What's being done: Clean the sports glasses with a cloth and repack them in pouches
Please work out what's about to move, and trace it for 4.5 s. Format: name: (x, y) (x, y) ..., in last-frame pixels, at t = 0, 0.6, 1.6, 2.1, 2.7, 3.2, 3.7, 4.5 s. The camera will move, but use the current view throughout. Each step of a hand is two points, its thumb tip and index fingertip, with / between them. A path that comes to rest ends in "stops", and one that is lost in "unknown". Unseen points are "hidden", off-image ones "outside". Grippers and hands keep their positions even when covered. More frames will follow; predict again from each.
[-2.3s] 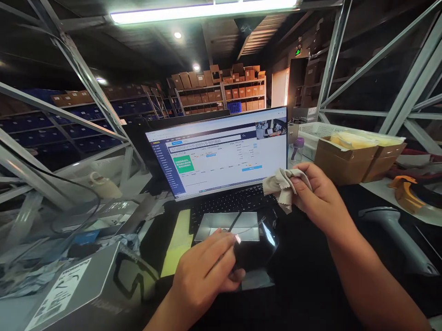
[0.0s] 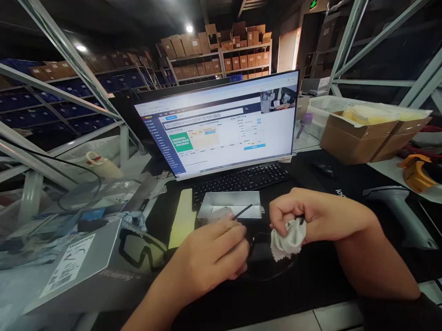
clear sports glasses with black arms: (266, 255) (268, 250) (245, 235) (251, 225) (251, 222) (242, 220) (242, 206) (218, 187)
light grey cleaning cloth: (288, 238) (302, 196) (248, 221) (253, 228) (247, 232) (256, 197) (279, 178) (277, 213)
left hand: (243, 252)/(242, 249) (238, 257)/(234, 253) (238, 241)/(235, 229) (240, 245)/(241, 237) (238, 242)/(239, 234) (225, 231)/(226, 226) (219, 219)/(222, 219) (223, 216)/(216, 212)
right hand: (285, 253)/(288, 240) (306, 200)/(306, 194) (249, 207)/(245, 214) (252, 231)/(259, 220) (244, 240)/(253, 225) (258, 192)/(260, 187) (277, 176)/(271, 155) (272, 199)/(257, 185)

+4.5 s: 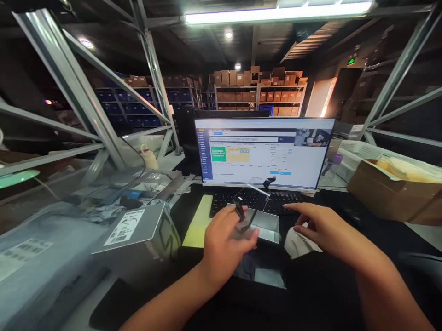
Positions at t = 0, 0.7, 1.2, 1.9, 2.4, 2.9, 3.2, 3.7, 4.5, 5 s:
clear sports glasses with black arms: (254, 198) (252, 197) (256, 201) (249, 204) (257, 196) (262, 197) (265, 198) (280, 192) (266, 201) (272, 201)
left hand: (253, 225)/(249, 218) (244, 237)/(244, 224) (234, 205)/(232, 198) (233, 212)/(236, 215) (233, 219)/(234, 219) (237, 219)/(235, 219) (241, 231)/(236, 228) (247, 223)/(242, 204) (256, 221)/(257, 221) (249, 227)/(243, 238)
right hand: (295, 225)/(282, 207) (289, 208)/(275, 206) (295, 205)/(286, 204) (278, 206)/(274, 205) (281, 213)/(279, 213) (287, 212)/(287, 214) (296, 212)/(297, 211) (307, 205)/(310, 207) (301, 209)/(307, 211) (310, 217)/(307, 212)

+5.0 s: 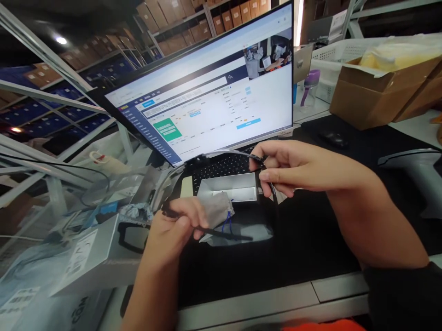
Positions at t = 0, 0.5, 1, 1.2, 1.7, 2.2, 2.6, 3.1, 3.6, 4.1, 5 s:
clear sports glasses with black arms: (211, 175) (250, 95) (234, 119) (223, 134) (214, 153) (204, 154) (206, 140) (196, 159) (185, 202) (198, 223) (214, 165)
narrow white protective sleeve: hidden hidden (231, 228) (218, 239) (201, 245) (185, 252) (183, 248) (185, 249) (156, 256) (173, 278) (223, 173)
left hand: (187, 219)/(192, 229) (251, 235)/(251, 242) (230, 230)/(234, 233) (209, 252)/(216, 256) (232, 274)/(223, 282) (181, 256)/(197, 251) (182, 254)/(201, 254) (182, 260)/(203, 257) (161, 270)/(188, 256) (164, 264)/(177, 265) (205, 252)/(217, 252)
right hand: (259, 178)/(257, 172) (295, 127)/(301, 120) (280, 144)/(284, 138) (272, 150)/(273, 146) (253, 166)/(257, 161) (238, 176)/(247, 167) (236, 193)/(244, 179) (227, 203)/(237, 190) (208, 225)/(217, 219) (228, 214)/(235, 218) (237, 160)/(246, 154)

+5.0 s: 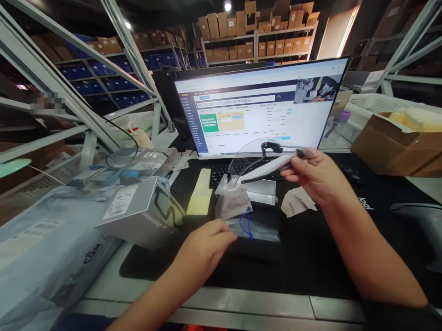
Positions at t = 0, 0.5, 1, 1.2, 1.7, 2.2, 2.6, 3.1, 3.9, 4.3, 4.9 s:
clear sports glasses with black arms: (262, 159) (271, 163) (291, 155) (274, 167) (267, 184) (259, 181) (238, 197) (229, 219) (231, 211) (223, 217) (221, 222)
narrow white protective sleeve: (268, 168) (279, 172) (295, 166) (278, 176) (277, 178) (265, 186) (250, 195) (227, 212) (231, 205) hidden hidden
white translucent protective bag: (256, 230) (269, 229) (228, 206) (218, 202) (223, 223) (216, 220) (209, 217) (210, 226) (214, 213) (215, 211) (207, 223)
left hand: (227, 232)/(237, 235) (257, 226)/(267, 226) (204, 201)/(208, 203) (192, 218)/(198, 217) (237, 236)/(224, 231) (222, 222)/(225, 231) (210, 222)/(214, 237) (209, 210)/(205, 216) (191, 224)/(197, 229) (211, 216)/(213, 233) (198, 243)/(206, 257)
right hand: (289, 160)/(290, 159) (297, 158)/(297, 160) (321, 151)/(311, 150) (310, 158)/(303, 154) (289, 171)/(288, 166) (283, 180)/(288, 175) (259, 195)/(261, 191) (251, 210)/(232, 217) (243, 201)/(244, 203) (232, 222)/(232, 225) (234, 222)/(231, 225)

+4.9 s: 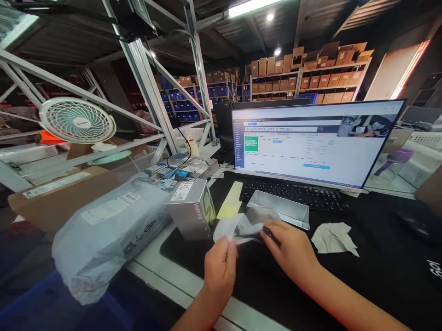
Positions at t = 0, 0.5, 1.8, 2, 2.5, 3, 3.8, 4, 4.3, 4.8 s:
clear sports glasses with black arms: (252, 230) (247, 239) hidden hidden hidden hidden hidden hidden hidden hidden
white translucent protective bag: (238, 228) (237, 239) (331, 179) (322, 179) (318, 197) (304, 269) (269, 236) (268, 235) hidden hidden
grey pouch with blue drawstring: hidden hidden (269, 219) (271, 214) (272, 238) (265, 232) (253, 221) (257, 224) (245, 229) (266, 229)
left hand: (230, 242)/(233, 259) (234, 255)/(229, 280) (269, 219)/(275, 218) (257, 216)/(262, 216) (262, 253)/(269, 243) (263, 243)/(275, 217) (249, 236)/(264, 213) (251, 239)/(267, 216) (260, 258)/(281, 240) (261, 277)/(262, 273)
right hand: (264, 232)/(260, 236) (265, 241)/(258, 239) (359, 183)/(348, 193) (345, 182)/(338, 189) (336, 217)/(333, 212) (323, 285)/(313, 277) (291, 237)/(279, 231) (279, 233)/(270, 229) (267, 233)/(258, 226) (289, 237)/(287, 244)

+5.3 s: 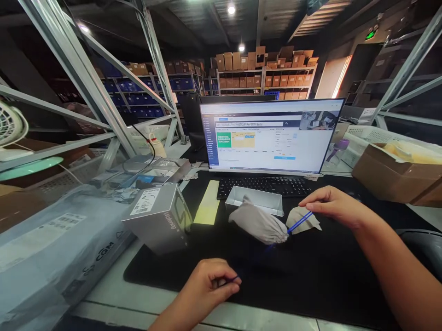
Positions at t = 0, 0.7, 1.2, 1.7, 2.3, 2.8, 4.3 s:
grey pouch with blue drawstring: (258, 223) (256, 214) (252, 216) (268, 221) (244, 250) (259, 248) hidden
black zippered glasses case: (257, 257) (257, 257) (257, 258) (258, 260) (251, 266) (257, 262) (273, 244)
left hand: (237, 284)/(237, 288) (242, 228)/(238, 202) (252, 228)/(255, 211) (237, 259)/(244, 255) (244, 271)/(242, 257) (230, 270)/(236, 259) (262, 258)/(265, 225)
right hand: (301, 207)/(297, 209) (309, 196)/(306, 187) (261, 224)/(249, 199) (271, 215)/(272, 192) (255, 251)/(239, 239) (294, 256)/(287, 249) (295, 261)/(291, 252)

